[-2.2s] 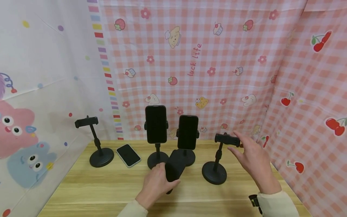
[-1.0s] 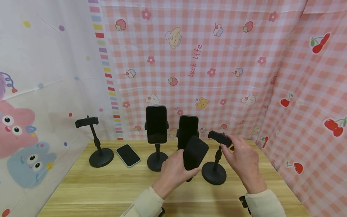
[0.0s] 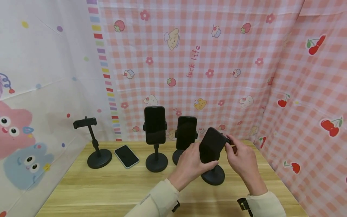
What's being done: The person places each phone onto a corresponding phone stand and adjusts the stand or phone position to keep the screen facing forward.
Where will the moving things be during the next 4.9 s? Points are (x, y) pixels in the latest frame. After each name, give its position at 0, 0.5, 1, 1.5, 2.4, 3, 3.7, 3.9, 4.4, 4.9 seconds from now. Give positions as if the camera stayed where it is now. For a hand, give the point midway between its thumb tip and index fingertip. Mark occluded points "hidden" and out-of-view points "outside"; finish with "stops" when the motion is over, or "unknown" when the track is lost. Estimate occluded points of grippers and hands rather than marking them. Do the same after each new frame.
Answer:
large black smartphone: (211, 148) (216, 145) (217, 143) (216, 140) (215, 139) (217, 139) (222, 141) stops
black round-base phone stand: (214, 169) (214, 169) (214, 169) (215, 166) (215, 165) (216, 166) (215, 165) (214, 164) stops
left hand: (207, 149) (212, 146) (215, 146) (214, 143) (211, 140) (212, 141) (210, 137) (209, 137) (210, 136) (209, 142)

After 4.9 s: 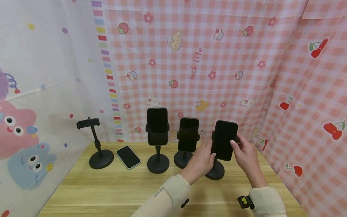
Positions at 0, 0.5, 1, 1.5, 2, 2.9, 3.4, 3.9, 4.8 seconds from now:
left hand: (211, 144) (212, 149) (211, 153) (209, 160) (199, 171) (177, 191) (163, 190) (143, 192) (122, 186)
right hand: (229, 135) (228, 137) (224, 147) (219, 157) (213, 169) (210, 189) (206, 197) (203, 201) (200, 199)

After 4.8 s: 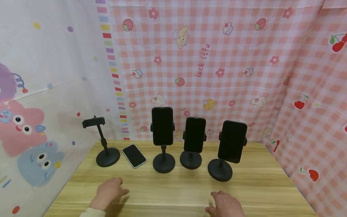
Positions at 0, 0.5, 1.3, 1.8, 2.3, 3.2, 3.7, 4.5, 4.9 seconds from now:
left hand: (127, 185) (120, 181) (114, 173) (112, 167) (111, 162) (109, 157) (108, 152) (103, 141) (103, 137)

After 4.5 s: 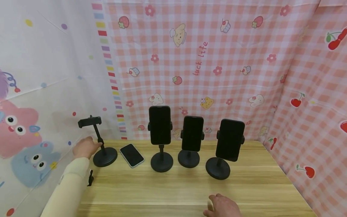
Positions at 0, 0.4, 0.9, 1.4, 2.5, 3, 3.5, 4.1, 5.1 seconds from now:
black round-base phone stand: (101, 142) (101, 142) (101, 142) (100, 142) (100, 148) (107, 151) (119, 154) (133, 160) (156, 168)
left hand: (100, 141) (99, 137) (102, 135) (102, 136) (101, 142) (108, 144) (119, 147) (133, 152) (156, 160)
right hand: (204, 205) (206, 203) (208, 198) (208, 192) (207, 190) (207, 190) stops

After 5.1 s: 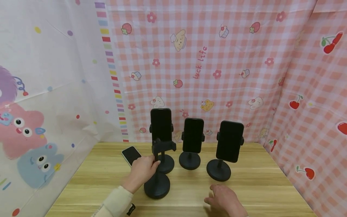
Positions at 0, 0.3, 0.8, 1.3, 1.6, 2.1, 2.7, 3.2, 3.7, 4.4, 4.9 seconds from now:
black round-base phone stand: (157, 169) (165, 170) (175, 169) (179, 168) (181, 167) stops
left hand: (157, 162) (165, 163) (175, 161) (180, 157) (181, 159) (182, 159) (182, 159) (181, 161) (181, 162) (172, 167) (157, 164)
right hand: (206, 192) (206, 192) (206, 192) (207, 191) (207, 191) (207, 192) (208, 191) (207, 188) (205, 181) (204, 178) (203, 179)

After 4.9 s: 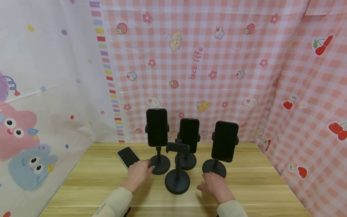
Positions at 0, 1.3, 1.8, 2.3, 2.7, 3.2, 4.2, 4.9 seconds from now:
smartphone with pale blue edges: (129, 158) (129, 158) (129, 158) (130, 156) (130, 156) (128, 157) (126, 159) (121, 158)
left hand: (152, 165) (134, 158) (134, 161) (133, 157) (133, 156) (132, 158) (128, 160) (123, 159)

